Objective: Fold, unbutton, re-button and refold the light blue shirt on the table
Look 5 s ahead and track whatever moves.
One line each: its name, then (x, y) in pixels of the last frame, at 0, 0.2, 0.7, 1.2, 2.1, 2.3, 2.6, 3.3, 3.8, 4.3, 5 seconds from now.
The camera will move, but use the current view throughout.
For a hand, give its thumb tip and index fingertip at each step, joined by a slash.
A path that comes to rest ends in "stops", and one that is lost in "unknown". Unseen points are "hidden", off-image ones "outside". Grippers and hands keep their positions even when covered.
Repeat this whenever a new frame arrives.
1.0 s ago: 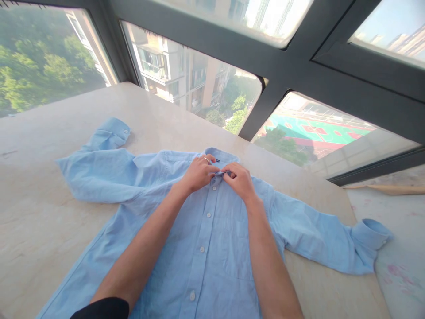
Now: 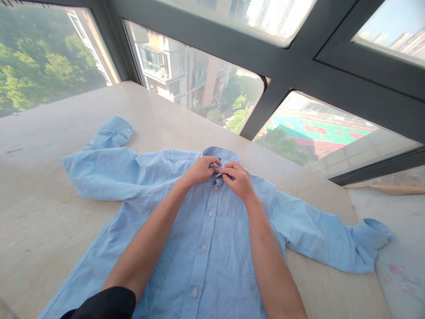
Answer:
left hand: (217, 169)/(221, 168) (216, 170)/(221, 166) (216, 170)/(221, 170) (218, 169)/(222, 170) (217, 170)/(220, 170) (217, 170)/(220, 169) (217, 170)/(220, 169) (219, 177)/(218, 170) stops

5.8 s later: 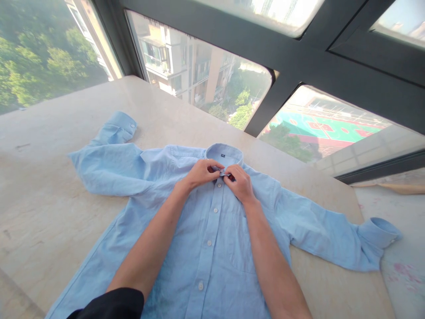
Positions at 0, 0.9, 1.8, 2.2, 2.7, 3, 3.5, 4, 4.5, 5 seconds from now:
right hand: (227, 175)/(224, 176) (226, 173)/(222, 175) (227, 173)/(223, 174) (225, 173)/(223, 174) (224, 173)/(222, 174) (223, 174)/(222, 175) (226, 174)/(225, 167) stops

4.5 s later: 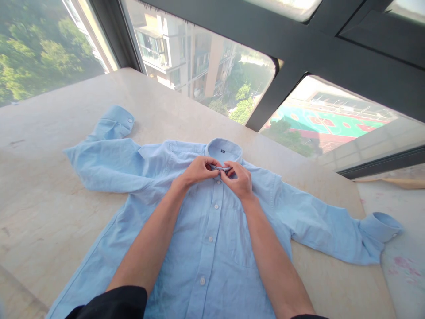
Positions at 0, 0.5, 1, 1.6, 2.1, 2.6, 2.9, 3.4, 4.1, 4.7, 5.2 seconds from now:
left hand: (217, 173)/(221, 170) (217, 171)/(221, 170) (217, 171)/(222, 169) (216, 169)/(221, 168) (219, 164)/(220, 164) (218, 165)/(221, 165) (218, 165)/(220, 166) (222, 165)/(221, 166) (222, 163)/(216, 160) (222, 163)/(217, 159) (221, 164)/(220, 162)

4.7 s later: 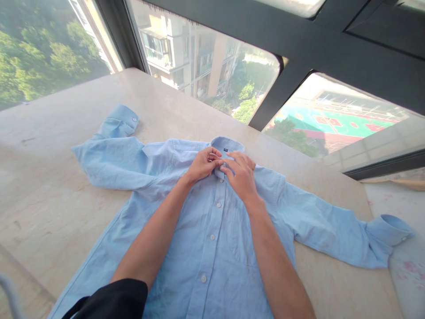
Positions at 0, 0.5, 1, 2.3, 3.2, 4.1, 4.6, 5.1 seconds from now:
left hand: (224, 162)/(220, 158) (224, 163)/(222, 161) (224, 165)/(223, 163) (224, 166)/(226, 165) (224, 168)/(225, 167) (221, 159)/(225, 148) (216, 155)/(221, 157) (216, 154)/(216, 150)
right hand: (224, 167)/(221, 162) (224, 168)/(222, 166) (226, 168)/(223, 168) (231, 162)/(231, 159) (229, 164)/(230, 157) (233, 163)/(229, 159) (240, 162)/(239, 159) (238, 161)/(244, 153)

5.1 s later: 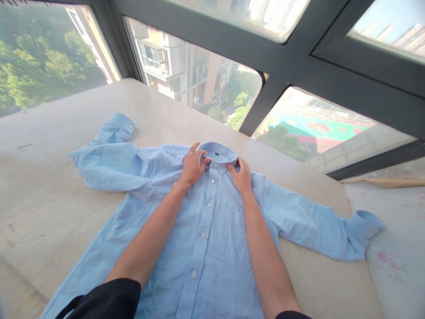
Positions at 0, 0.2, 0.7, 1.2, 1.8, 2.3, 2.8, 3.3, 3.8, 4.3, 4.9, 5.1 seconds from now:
light blue button-up shirt: (205, 226) (203, 225) (203, 223) (204, 222) (201, 223) (200, 222) (199, 216) stops
left hand: (207, 158)/(207, 154) (204, 155)/(201, 146) (192, 158)/(193, 152) (186, 151)/(188, 154) (209, 150)/(210, 147) (226, 154)/(221, 157) (226, 148)/(218, 149) (203, 144)/(203, 138) (126, 160)/(124, 154) (97, 142)/(100, 141) (165, 145)/(163, 145) (168, 143)/(166, 141)
right hand: (228, 165)/(233, 157) (228, 164)/(232, 160) (229, 164)/(232, 165) (240, 170)/(239, 166) (243, 163)/(242, 168) (247, 168)/(244, 171) (266, 185)/(265, 184) (279, 184)/(278, 178) (215, 193)/(218, 180) (214, 194)/(219, 180) (231, 175)/(233, 166) (243, 162)/(243, 155)

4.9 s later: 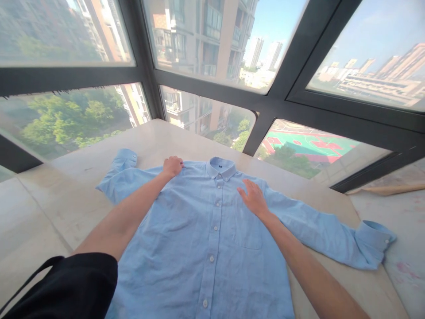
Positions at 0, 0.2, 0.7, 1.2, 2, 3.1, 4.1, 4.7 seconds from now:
left hand: (184, 165)/(183, 165) (187, 164)/(185, 162) (208, 170)/(214, 167) (213, 166)/(211, 160) (194, 164)/(192, 161) (193, 163)/(193, 153) (232, 164)/(230, 167) (231, 157)/(232, 155)
right hand: (239, 188)/(240, 180) (249, 177)/(248, 171) (227, 173)/(225, 169) (236, 171)/(235, 172) (211, 166)/(215, 166) (239, 172)/(244, 163) (258, 181)/(258, 175) (264, 180)/(260, 178)

